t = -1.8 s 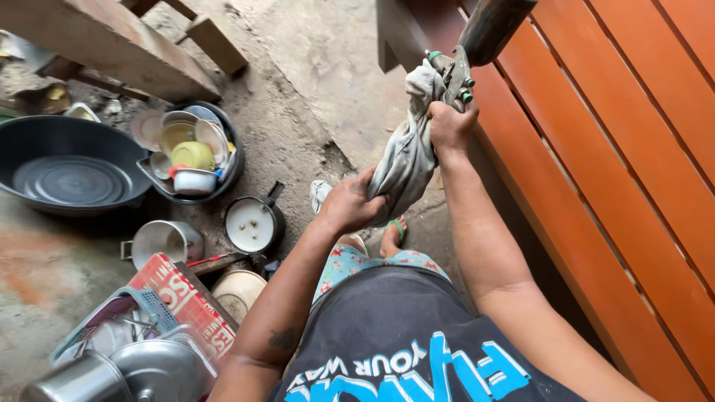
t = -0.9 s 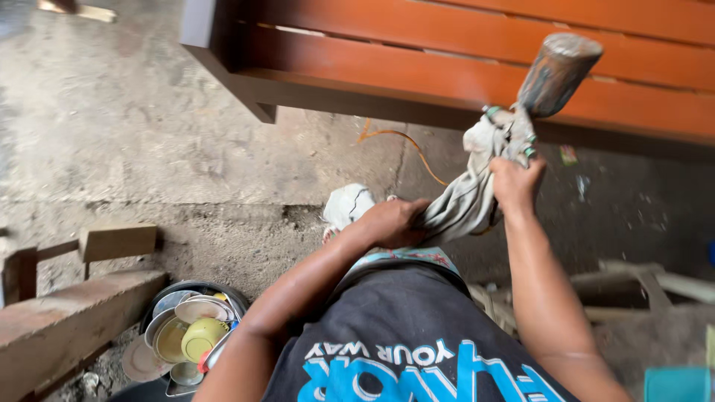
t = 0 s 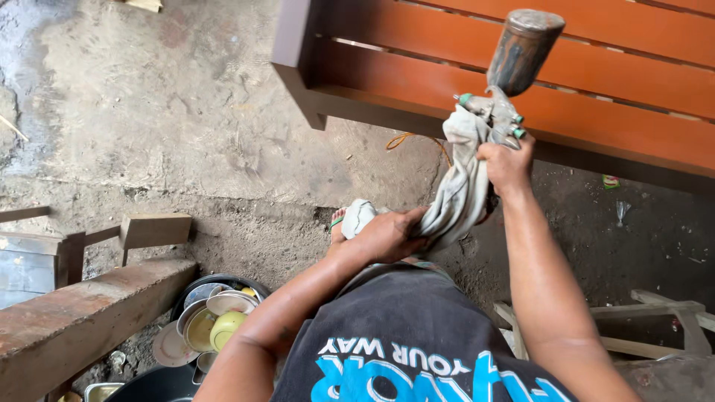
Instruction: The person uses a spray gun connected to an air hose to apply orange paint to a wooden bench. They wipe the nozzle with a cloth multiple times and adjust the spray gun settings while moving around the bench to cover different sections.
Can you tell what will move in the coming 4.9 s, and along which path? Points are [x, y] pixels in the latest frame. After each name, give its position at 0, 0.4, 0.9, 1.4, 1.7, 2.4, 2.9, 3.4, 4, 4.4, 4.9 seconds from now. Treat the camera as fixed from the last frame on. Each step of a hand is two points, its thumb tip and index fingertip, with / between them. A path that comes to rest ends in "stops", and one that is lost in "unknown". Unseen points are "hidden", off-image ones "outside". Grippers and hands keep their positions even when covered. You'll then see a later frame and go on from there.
metal spray gun with paint cup: [505, 92] [382, 75] [438, 120] [668, 176] outside [609, 101] [455, 71] [474, 155] [616, 197] [701, 225] outside
grey-white cloth rag: [460, 188] [358, 176] [388, 203] [561, 231] [621, 251] [536, 191] [415, 161] [424, 180] [529, 208] [594, 235] [662, 235]
orange air hose: [430, 141] [402, 136] [367, 130] [490, 173] [530, 180] [509, 148] [395, 133] [429, 124] [502, 166] [551, 190] [596, 174]
left hand: [428, 242]/[433, 204] [332, 232]/[339, 199] [348, 248]/[363, 215] [512, 259]/[528, 224] [565, 274]/[578, 243] [492, 237]/[494, 205] [384, 216]/[388, 197] [427, 234]/[442, 225] [609, 277]/[598, 268] [695, 302]/outside [464, 208]/[462, 198]
right hand: [482, 147]/[482, 121] [377, 142]/[369, 121] [418, 174]/[422, 138] [603, 214]/[626, 196] [660, 230]/[700, 219] [576, 150]/[595, 106] [435, 136]/[433, 118] [457, 215]/[465, 180] [552, 247]/[565, 229] [616, 259]/[627, 248] [710, 235]/outside

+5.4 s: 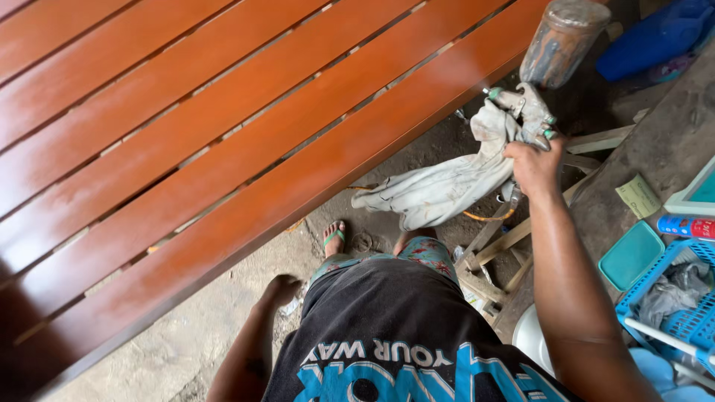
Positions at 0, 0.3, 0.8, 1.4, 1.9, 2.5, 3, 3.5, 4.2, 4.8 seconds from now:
metal spray gun with paint cup: [538, 85] [627, 30] outside outside [514, 34] [404, 114] [545, 35] [466, 96] [239, 225] [92, 333]
grey-white cloth rag: [452, 179] [525, 132] [647, 28] [620, 20] [517, 117] [419, 201] [522, 126] [463, 182] [284, 289] [167, 375]
orange air hose: [483, 218] [400, 154] [491, 90] [509, 86] [443, 145] [370, 200] [434, 151] [363, 203] [230, 298] [230, 360]
left hand: [306, 280]/[301, 287] [397, 196]/[392, 192] [414, 238]/[408, 247] [428, 218]/[418, 219] [391, 265]/[387, 265] [374, 292]/[371, 292] [405, 296]/[400, 296] [387, 323]/[385, 320] [314, 401]/[313, 397] outside
right hand: [511, 145]/[521, 128] [588, 91]/[593, 68] outside outside [533, 90]/[513, 58] [439, 154]/[429, 147] [549, 89]/[536, 55] [481, 143]/[467, 123] [282, 256]/[273, 243] [148, 349]/[138, 333]

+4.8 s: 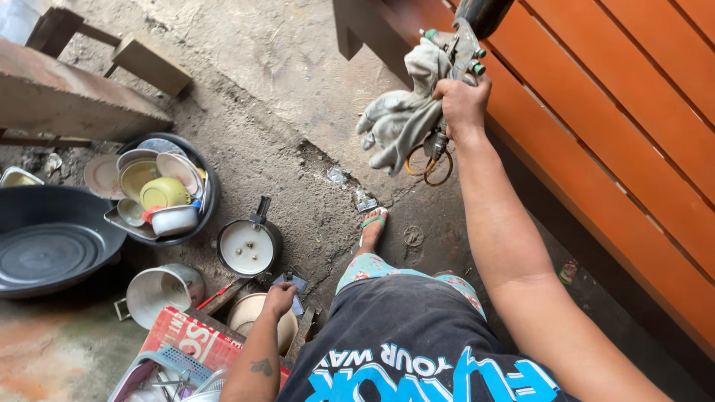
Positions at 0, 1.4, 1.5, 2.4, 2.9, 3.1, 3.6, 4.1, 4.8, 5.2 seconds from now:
metal spray gun with paint cup: [469, 39] outside outside outside outside outside outside outside outside outside
grey-white cloth rag: [404, 112] outside [631, 401] outside outside outside outside outside outside outside
orange air hose: [425, 170] [629, 331] [619, 326] [678, 376] [674, 399] outside [635, 350] [644, 365] outside [657, 379]
left hand: [299, 284]/[297, 284] [445, 262]/[443, 264] [458, 280]/[457, 282] [613, 339]/[606, 330] [516, 370]/[504, 369] [515, 354]/[509, 348] [427, 308]/[420, 299] [457, 309]/[459, 284] [550, 360]/[545, 343] [549, 362]/[541, 344]
right hand: [442, 93]/[457, 80] outside outside outside outside outside outside outside outside outside

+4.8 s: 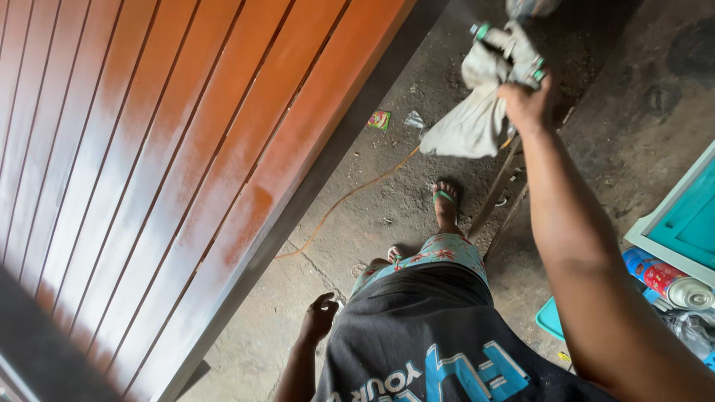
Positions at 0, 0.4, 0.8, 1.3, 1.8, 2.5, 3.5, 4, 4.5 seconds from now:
metal spray gun with paint cup: [521, 31] [535, 42] [427, 150] [348, 239] [400, 171] [520, 36] [376, 214] [465, 107] hidden
grey-white cloth rag: [474, 109] [478, 101] [422, 206] [359, 283] [394, 229] [473, 103] [394, 264] [444, 168] [468, 107]
orange air hose: [352, 192] [349, 189] [328, 246] [289, 300] [319, 257] [356, 186] [323, 287] [356, 212] [364, 179]
left hand: [335, 304]/[332, 294] [334, 309]/[330, 301] [321, 332]/[319, 321] outside [315, 346]/[311, 338] [335, 301]/[330, 293] [306, 366]/[304, 360] [373, 363]/[397, 345] [426, 321]/[449, 307]
right hand: [508, 89]/[514, 58] [510, 68]/[528, 38] [434, 189]/[426, 166] [364, 266]/[355, 245] [403, 209]/[400, 186] [504, 67]/[513, 42] [393, 245]/[384, 217] [458, 141]/[463, 112] [490, 96]/[499, 84]

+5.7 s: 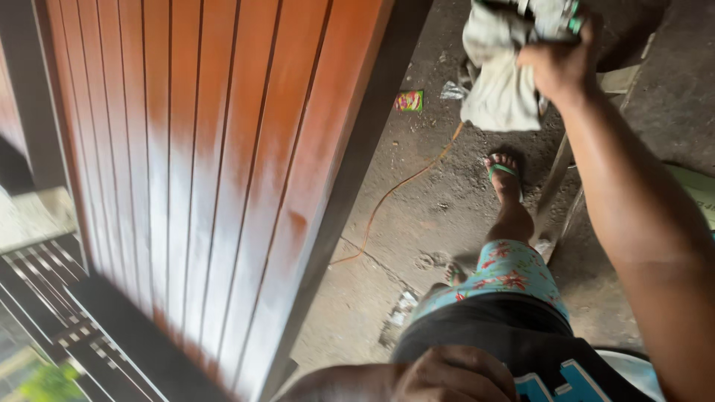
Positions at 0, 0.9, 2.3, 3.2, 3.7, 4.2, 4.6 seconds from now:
metal spray gun with paint cup: [553, 13] [327, 307] [268, 389] [369, 299] [344, 321] outside outside
grey-white cloth rag: [498, 78] [359, 352] outside [375, 333] [357, 349] outside outside
orange air hose: [391, 190] [304, 370] outside [327, 343] [313, 360] outside outside
left hand: [451, 400]/[481, 396] outside outside outside outside outside outside
right hand: [529, 37]/[532, 43] [357, 333]/[344, 321] outside [383, 325]/[382, 312] [368, 345]/[356, 333] outside outside

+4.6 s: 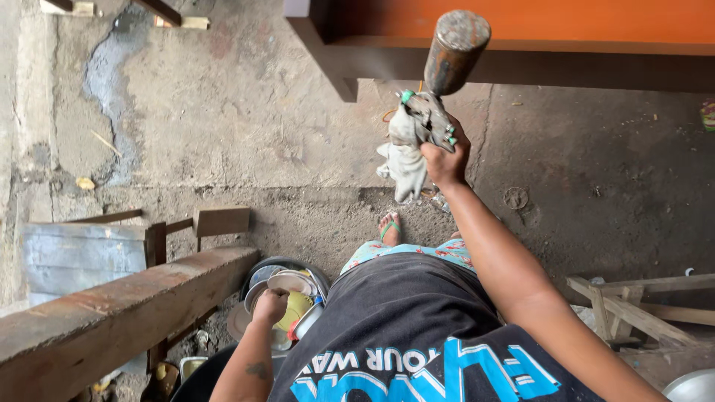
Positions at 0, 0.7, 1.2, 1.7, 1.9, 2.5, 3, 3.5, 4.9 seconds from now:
metal spray gun with paint cup: [438, 92] [537, 113] outside outside outside [592, 128] [401, 105] [487, 119] outside
grey-white cloth rag: [406, 154] [463, 165] [664, 173] outside outside [525, 179] [369, 159] [417, 166] outside
orange air hose: [389, 114] [446, 109] [606, 117] [630, 110] [626, 108] [490, 120] [364, 111] [408, 112] [655, 115]
left hand: [291, 289]/[293, 288] [315, 261]/[318, 259] [409, 210]/[412, 206] [406, 235]/[408, 236] [396, 244]/[396, 238] [347, 243]/[347, 234] [278, 297]/[279, 292] [303, 265]/[302, 262] [461, 213]/[452, 204]
right hand: [431, 142]/[434, 112] [505, 159]/[520, 138] [714, 181]/outside outside outside [567, 170]/[586, 144] [398, 146]/[403, 119] [461, 157]/[475, 137] outside

